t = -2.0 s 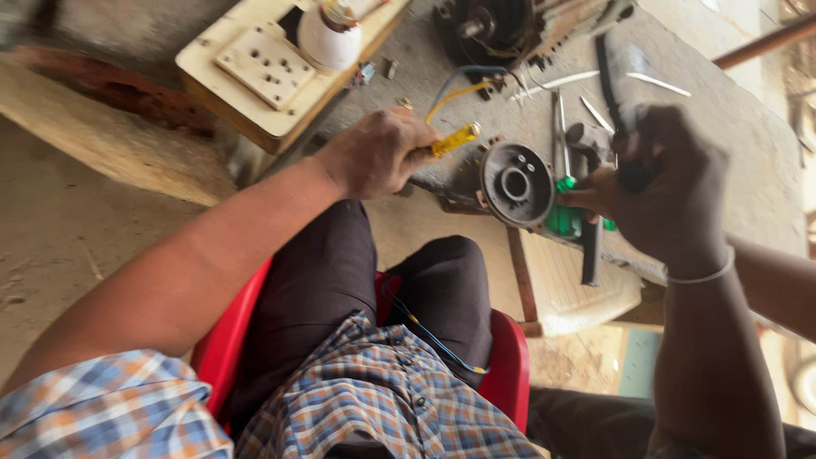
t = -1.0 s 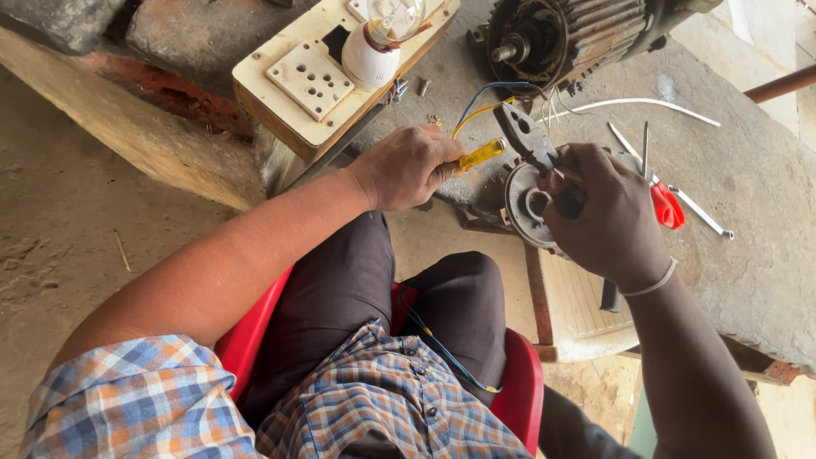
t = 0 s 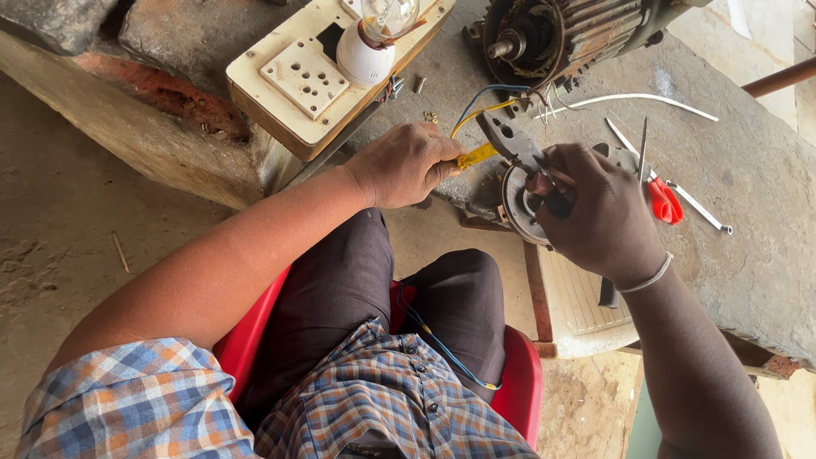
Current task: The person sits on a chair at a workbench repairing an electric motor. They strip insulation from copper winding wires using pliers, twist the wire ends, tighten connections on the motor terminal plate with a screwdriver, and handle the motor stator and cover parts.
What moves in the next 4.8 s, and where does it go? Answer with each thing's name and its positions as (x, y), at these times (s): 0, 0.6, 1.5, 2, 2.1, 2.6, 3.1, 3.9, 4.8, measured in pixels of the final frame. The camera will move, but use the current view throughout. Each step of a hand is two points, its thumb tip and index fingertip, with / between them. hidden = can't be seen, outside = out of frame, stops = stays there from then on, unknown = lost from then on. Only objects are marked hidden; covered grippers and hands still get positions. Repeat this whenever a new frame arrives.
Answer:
combination pliers: (535, 170) (546, 164) (545, 162) (555, 155) (534, 166) (534, 167) (555, 156) (536, 169) (538, 164)
right hand: (548, 198)/(550, 166) (551, 194)/(560, 159) (552, 198)/(562, 157) (559, 188)/(561, 156) (553, 190)/(554, 159) (546, 192)/(550, 160) (560, 190)/(573, 156) (550, 195)/(555, 164) (550, 183)/(556, 159)

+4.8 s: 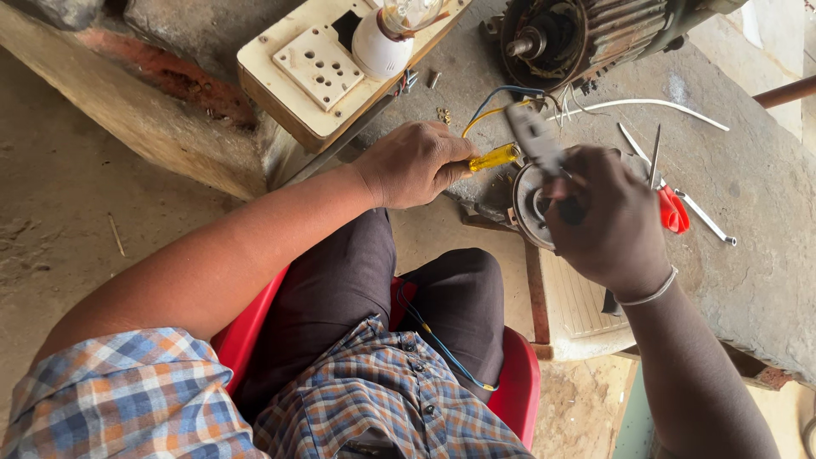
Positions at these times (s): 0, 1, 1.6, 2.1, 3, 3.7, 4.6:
right hand: (563, 187)/(572, 163) (560, 188)/(567, 163) (566, 182)/(577, 164) (569, 191)/(584, 162) (553, 200)/(567, 171) (556, 190)/(567, 164) (546, 192)/(559, 165)

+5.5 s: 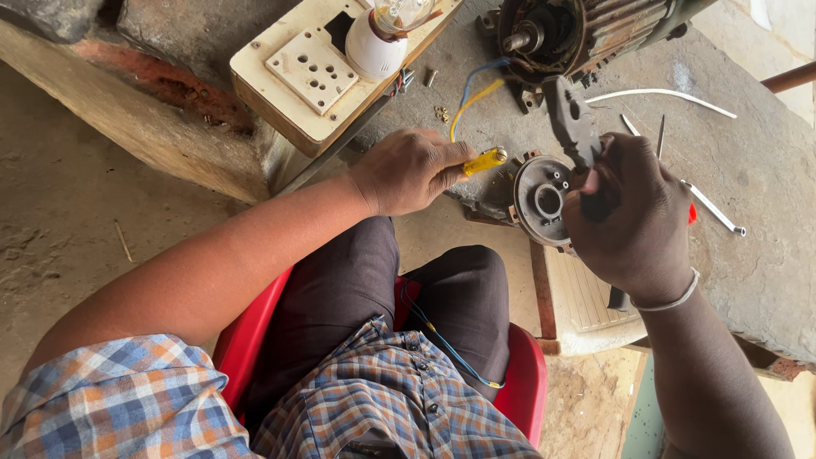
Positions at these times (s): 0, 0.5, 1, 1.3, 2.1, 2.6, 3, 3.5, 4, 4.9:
combination pliers: (584, 156) (588, 166) (573, 169) (581, 167) (572, 174) (575, 175) (573, 175) (569, 173) (559, 178) (561, 175)
yellow tester screwdriver: (479, 163) (492, 158) (491, 156) (495, 157) (495, 169) (496, 167) stops
terminal plate with blue and yellow wires: (454, 129) (470, 124) (455, 117) (468, 117) (471, 130) stops
left hand: (470, 176)/(476, 157) (474, 165)/(485, 143) (474, 166)/(486, 146) (480, 162)/(494, 145) (476, 174)/(486, 159) (475, 172)/(487, 158) (480, 174)/(490, 155) (477, 173)/(484, 158) (475, 171)/(488, 151) (473, 171)/(486, 151)
right hand: (585, 182)/(601, 158) (586, 199)/(606, 171) (576, 195)/(595, 169) (578, 194)/(598, 170) (570, 204)/(593, 175) (575, 204)/(596, 175) (574, 202)/(593, 175) (570, 202)/(590, 177) (564, 199)/(581, 176) (556, 202)/(576, 176)

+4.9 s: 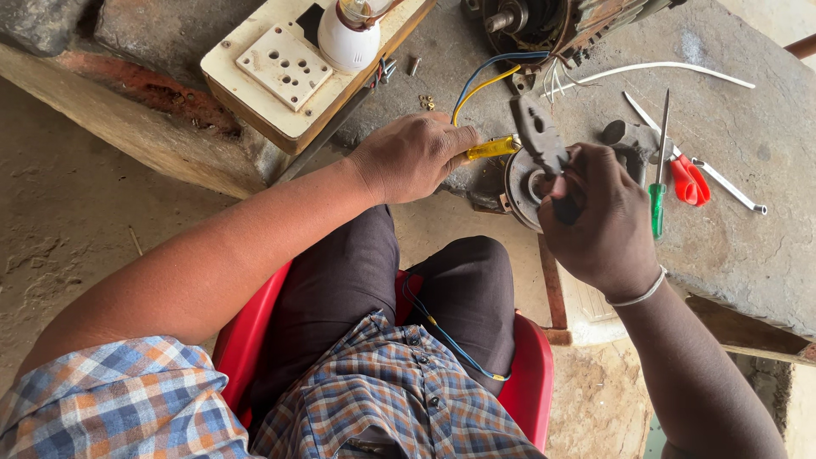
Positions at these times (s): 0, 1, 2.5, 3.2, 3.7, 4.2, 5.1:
combination pliers: (552, 159) (615, 158) (612, 339) (444, 281) (485, 374) stops
yellow tester screwdriver: (486, 149) (481, 149) (516, 346) hidden hidden hidden hidden
terminal plate with blue and yellow wires: (455, 115) (448, 113) (403, 149) (391, 184) (401, 177) (380, 169) hidden
left hand: (465, 160)/(477, 139) (463, 157)/(475, 138) (428, 115)/(423, 103) (423, 142)/(419, 127) (430, 129)/(428, 113) (403, 121)/(404, 105) (430, 338)/(443, 330)
right hand: (549, 188)/(568, 160) (564, 207)/(588, 154) (537, 363)/(542, 335) (431, 298)/(434, 274) (487, 388)/(490, 343) outside (531, 353)/(448, 302)

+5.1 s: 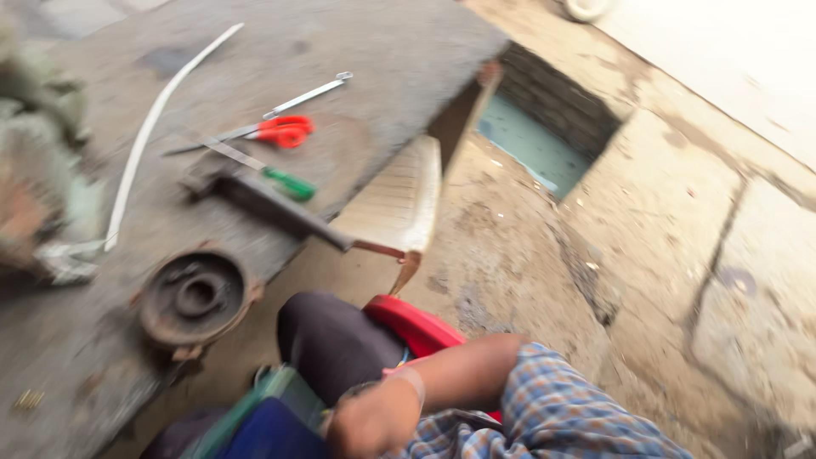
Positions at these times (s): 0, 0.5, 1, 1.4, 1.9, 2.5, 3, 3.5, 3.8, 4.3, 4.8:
terminal plate with blue and yellow wires: hidden hidden outside (30, 409) (64, 367) (75, 396) (81, 406) (79, 407) (39, 372) (50, 370) (58, 376)
green-handled screwdriver: (265, 171) (265, 171) (265, 171) (265, 171) (265, 171) (277, 119) (226, 151) (120, 217) outside outside outside
dark green smartphone: (261, 414) hidden hidden hidden hidden outside stops

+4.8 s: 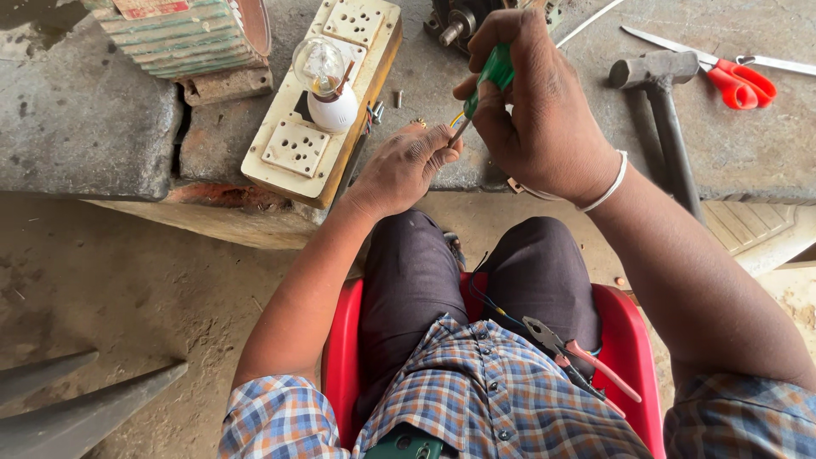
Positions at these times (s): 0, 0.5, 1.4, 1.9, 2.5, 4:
combination pliers: (570, 356) (570, 356) (570, 356) (570, 356) (561, 350) (557, 61)
terminal plate with blue and yellow wires: (453, 130) (440, 152) (435, 150) (434, 150) (432, 150) (443, 131)
green-handled screwdriver: (476, 102) (476, 96) (472, 91) (471, 90) (475, 109) (488, 112)
right hand: (487, 84)/(488, 43) (487, 80)/(494, 36) (478, 78)/(480, 38) (475, 76)/(480, 34) (567, 359)/(554, 309) (498, 105)/(534, 30)

